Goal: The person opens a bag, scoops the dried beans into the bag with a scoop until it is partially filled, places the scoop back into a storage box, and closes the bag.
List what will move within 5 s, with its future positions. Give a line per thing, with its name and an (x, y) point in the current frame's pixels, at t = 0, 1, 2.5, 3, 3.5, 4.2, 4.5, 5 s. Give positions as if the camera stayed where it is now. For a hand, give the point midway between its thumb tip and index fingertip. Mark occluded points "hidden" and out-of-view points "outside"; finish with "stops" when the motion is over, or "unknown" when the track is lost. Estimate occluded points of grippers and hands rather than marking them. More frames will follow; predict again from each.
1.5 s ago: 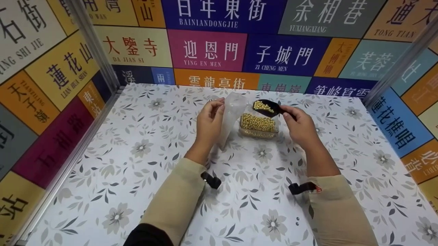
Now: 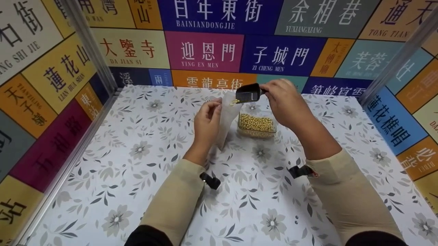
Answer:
black plastic scoop: (250, 93) (269, 110) (261, 120) (254, 121) (254, 121) (259, 117) (263, 114) (264, 109)
right hand: (267, 87) (284, 104) (272, 114) (266, 116) (267, 115) (274, 112) (279, 111) (281, 106)

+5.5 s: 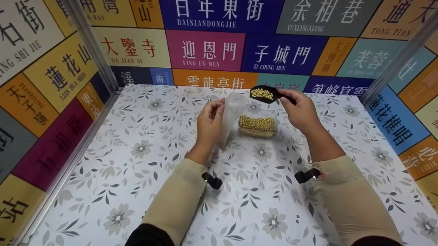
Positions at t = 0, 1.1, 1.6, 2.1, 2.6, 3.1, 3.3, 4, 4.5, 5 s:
black plastic scoop: (266, 94) (253, 94) (262, 95) (272, 113) (271, 123) (267, 125) (265, 124) (260, 124) (256, 123) (256, 123)
right hand: (283, 91) (270, 88) (279, 91) (288, 109) (285, 117) (280, 119) (277, 119) (270, 120) stops

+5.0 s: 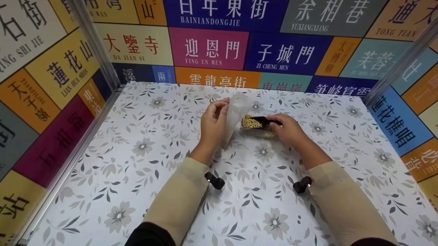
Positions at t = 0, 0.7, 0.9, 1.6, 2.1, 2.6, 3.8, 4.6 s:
black plastic scoop: (258, 122) (265, 116) (266, 113) (264, 95) (255, 96) (256, 96) (272, 110) (267, 119)
right hand: (273, 117) (281, 113) (282, 110) (282, 92) (272, 91) (273, 92) (287, 106) (280, 112)

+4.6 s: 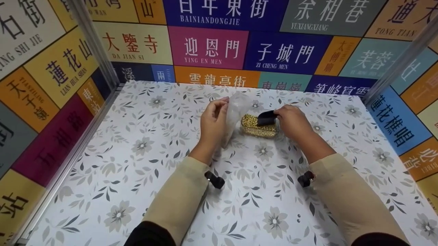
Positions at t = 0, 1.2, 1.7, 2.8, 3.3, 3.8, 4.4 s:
black plastic scoop: (267, 118) (256, 118) (258, 116) (269, 94) (259, 93) (257, 93) (265, 94)
right hand: (280, 112) (269, 112) (273, 111) (286, 91) (277, 88) (275, 88) (284, 90)

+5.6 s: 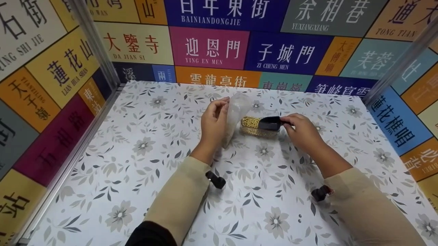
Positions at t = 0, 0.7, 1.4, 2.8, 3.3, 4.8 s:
black plastic scoop: (271, 124) (266, 124) (257, 123) (263, 118) (268, 108) (264, 93)
right hand: (286, 118) (278, 118) (269, 118) (279, 114) (285, 107) (282, 87)

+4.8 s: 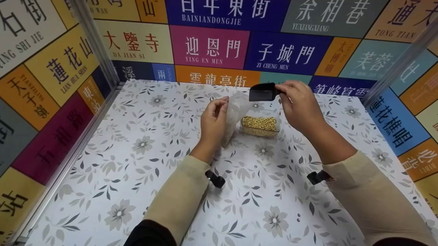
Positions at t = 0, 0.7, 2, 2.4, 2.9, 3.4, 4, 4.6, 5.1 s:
black plastic scoop: (264, 92) (274, 110) (269, 117) (269, 117) (261, 118) (254, 119) (258, 116) (266, 107) (271, 93)
right hand: (282, 87) (289, 105) (282, 109) (281, 110) (274, 111) (268, 113) (272, 112) (282, 104) (289, 90)

